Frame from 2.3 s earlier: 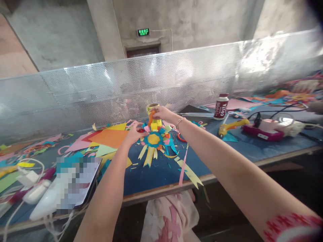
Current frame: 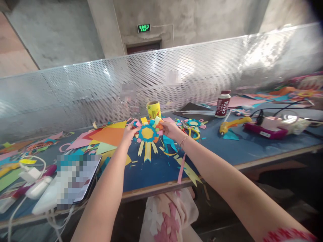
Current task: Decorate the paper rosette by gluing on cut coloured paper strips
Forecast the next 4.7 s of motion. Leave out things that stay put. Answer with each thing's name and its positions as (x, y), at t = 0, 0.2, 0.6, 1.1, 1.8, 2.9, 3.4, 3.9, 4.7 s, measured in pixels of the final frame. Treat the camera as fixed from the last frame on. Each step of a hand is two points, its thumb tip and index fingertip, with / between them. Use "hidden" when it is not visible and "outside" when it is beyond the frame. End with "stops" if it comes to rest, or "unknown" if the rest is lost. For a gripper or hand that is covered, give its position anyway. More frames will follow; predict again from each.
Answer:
blue and yellow paper rosette: (147, 133) (145, 132) (140, 127) (142, 128) (142, 128) (141, 132) (141, 132) (140, 138) (143, 133)
orange paper strip loop: (160, 126) (159, 125) (158, 127) (156, 130) (156, 131) (156, 134) (155, 134) (161, 124) (146, 126)
left hand: (142, 127)/(139, 127) (141, 126)/(138, 126) (136, 123)/(133, 124) stops
right hand: (159, 123)/(157, 122) (161, 123)/(161, 122) (159, 126)/(159, 124) (158, 127)/(159, 124) (160, 130)/(158, 124) (159, 130)/(156, 125) (160, 132)/(156, 126) (166, 127)/(165, 122) (173, 127)/(171, 122)

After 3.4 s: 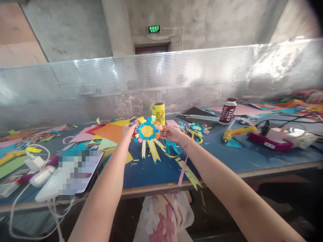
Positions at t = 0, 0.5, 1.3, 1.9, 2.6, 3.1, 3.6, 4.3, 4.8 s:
orange paper strip loop: (158, 135) (165, 126) (151, 126) (159, 132) (155, 131) (161, 135) (164, 139) (164, 139) (156, 130)
yellow hot glue gun: (238, 132) (238, 132) (238, 132) (225, 123) (211, 114) (188, 126) (184, 129) (184, 129) (198, 121)
left hand: (140, 122)/(136, 127) (137, 127)/(130, 128) (153, 121)/(151, 124) (163, 128)/(163, 128) (153, 128)/(157, 125) (166, 133)/(165, 135) (168, 135)/(169, 140) (168, 134)/(168, 139) (160, 126)/(163, 128)
right hand: (163, 133)/(160, 127) (169, 129)/(169, 124) (177, 129)/(175, 124) unknown

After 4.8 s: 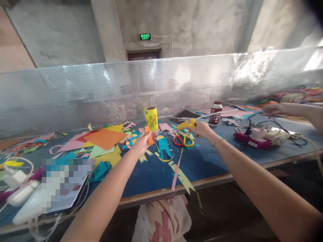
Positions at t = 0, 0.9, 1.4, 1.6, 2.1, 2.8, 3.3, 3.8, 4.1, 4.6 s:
blue and yellow paper rosette: (134, 141) (134, 141) (140, 141) (140, 141) (140, 142) (140, 139) (144, 138) (147, 136) (147, 135) (146, 132)
orange paper strip loop: (149, 135) (140, 130) (151, 126) (157, 125) (157, 126) (162, 126) (163, 128) (164, 126) stops
yellow hot glue gun: (188, 124) (198, 135) stops
left hand: (153, 131)/(155, 133) (141, 126)/(144, 123) (145, 135)/(141, 132) unknown
right hand: (186, 129)/(192, 132) (142, 133)/(146, 133) (150, 129)/(154, 130) (156, 127)/(160, 129) (158, 129)/(161, 129) (162, 128)/(164, 129) (158, 129)/(161, 127) (160, 126)/(160, 125) stops

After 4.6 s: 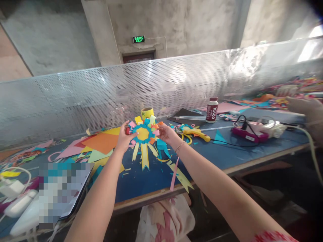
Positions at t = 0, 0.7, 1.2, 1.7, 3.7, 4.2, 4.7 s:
right hand: (157, 126)/(157, 125) (159, 126)/(158, 124) (156, 128)/(158, 126) (155, 129)/(154, 127) (153, 129)/(154, 127) stops

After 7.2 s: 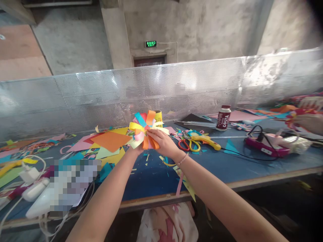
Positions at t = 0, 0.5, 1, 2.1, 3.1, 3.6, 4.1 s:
blue and yellow paper rosette: (146, 129) (151, 127) (156, 126) (156, 132) (155, 133) (152, 132) (153, 130)
right hand: (154, 143)/(145, 132) (154, 135)/(152, 131) (160, 129)/(162, 126) (157, 132)/(159, 128) (159, 130)/(160, 130) (157, 133)/(158, 131) (159, 131)/(160, 130)

